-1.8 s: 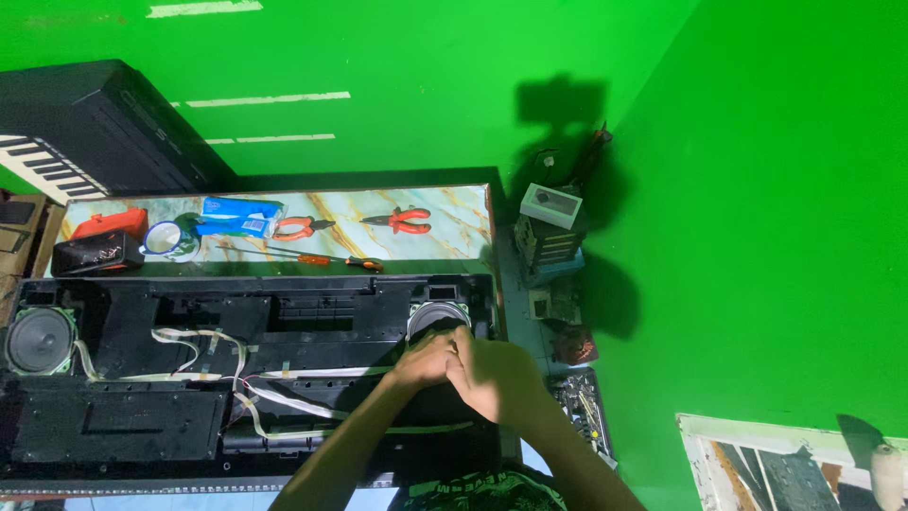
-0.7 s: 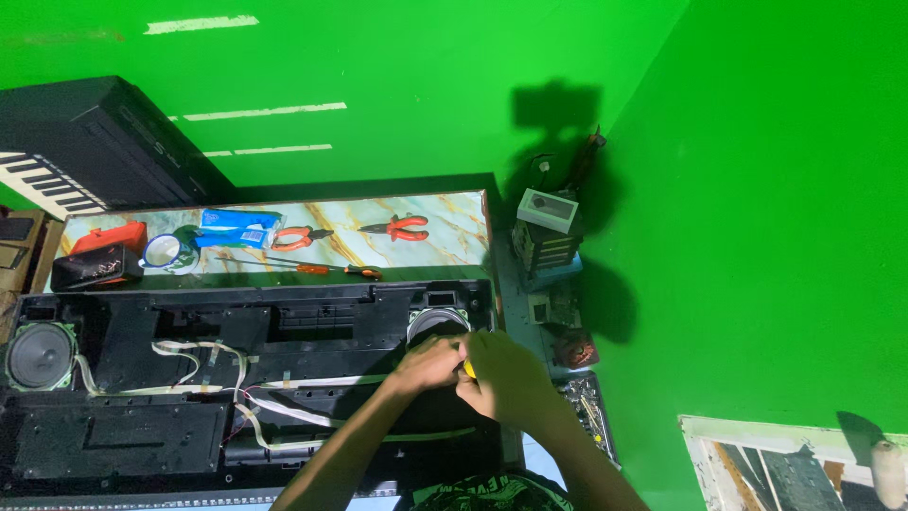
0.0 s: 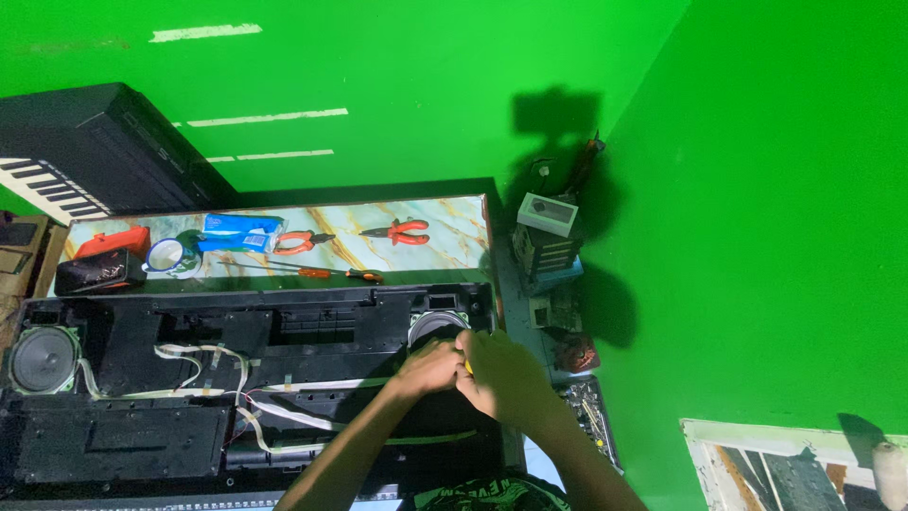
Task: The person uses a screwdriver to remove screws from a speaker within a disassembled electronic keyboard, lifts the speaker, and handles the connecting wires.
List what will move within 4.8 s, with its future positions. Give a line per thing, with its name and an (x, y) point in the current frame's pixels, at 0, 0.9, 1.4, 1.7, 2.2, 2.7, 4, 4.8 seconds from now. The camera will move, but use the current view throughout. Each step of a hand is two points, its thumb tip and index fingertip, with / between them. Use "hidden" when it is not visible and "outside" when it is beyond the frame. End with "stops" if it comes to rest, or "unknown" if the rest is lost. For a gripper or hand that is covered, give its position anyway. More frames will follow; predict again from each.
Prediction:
left hand: (459, 375)/(459, 374) (459, 369)/(468, 347) (461, 377)/(467, 368) (458, 374)/(460, 362) (464, 373)/(467, 369) stops

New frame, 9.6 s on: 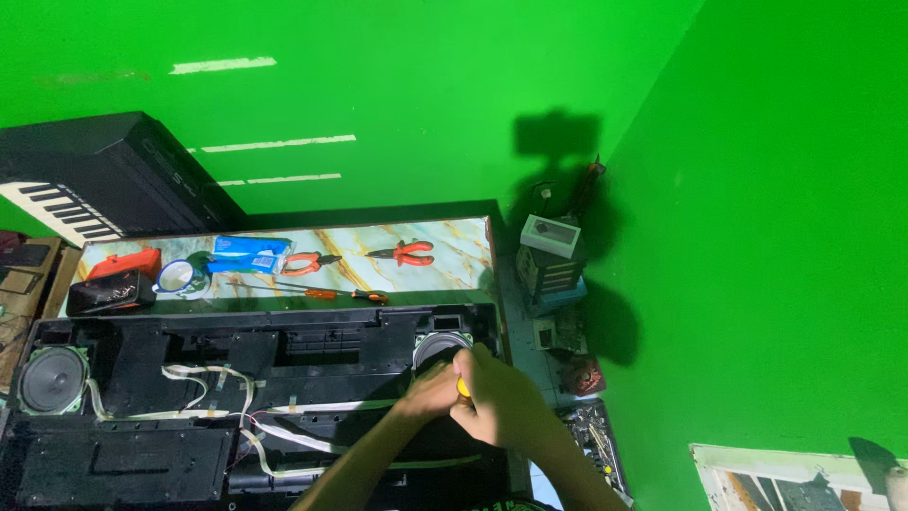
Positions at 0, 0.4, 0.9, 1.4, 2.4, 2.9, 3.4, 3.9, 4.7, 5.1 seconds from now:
right hand: (459, 404)/(461, 367) (452, 382)/(467, 367) (467, 397)/(466, 370) (458, 382)/(469, 360) (460, 390)/(471, 372) (473, 399)/(471, 371) (465, 390)/(472, 379) (464, 402)/(464, 373) (470, 404)/(469, 379) (463, 381)/(473, 372)

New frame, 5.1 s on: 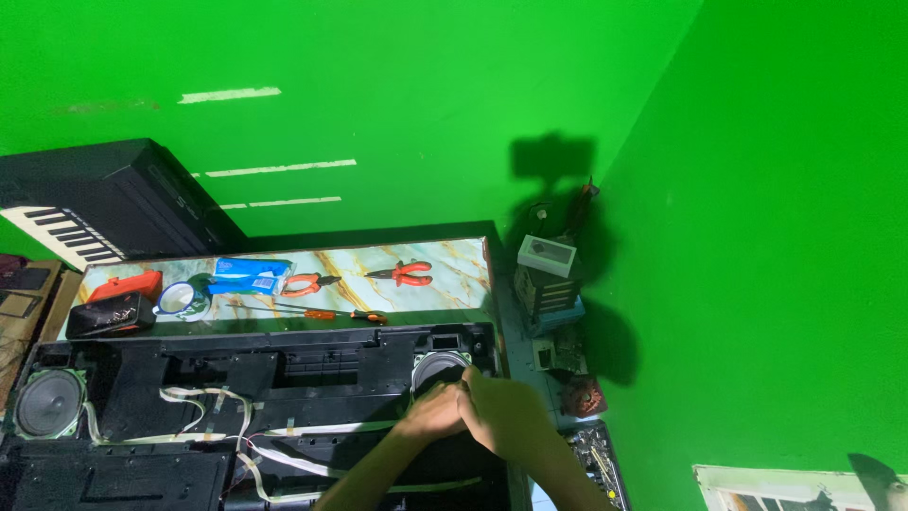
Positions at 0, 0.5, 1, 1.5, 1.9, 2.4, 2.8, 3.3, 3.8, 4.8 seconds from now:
left hand: (472, 408)/(469, 401) (468, 405)/(468, 411) (473, 392)/(472, 388) (454, 407)/(463, 385) (469, 405)/(471, 390) (469, 409)/(468, 397) (466, 406)/(466, 406) (477, 401)/(469, 402) (470, 403)/(470, 400) (460, 412)/(463, 399)
right hand: (459, 394)/(469, 385) (464, 411)/(467, 387) (459, 397)/(475, 394) (466, 415)/(466, 392) (460, 397)/(461, 383) (459, 422)/(460, 396) (461, 401)/(464, 389) (458, 414)/(459, 388) (466, 409)/(461, 383) (473, 414)/(471, 393)

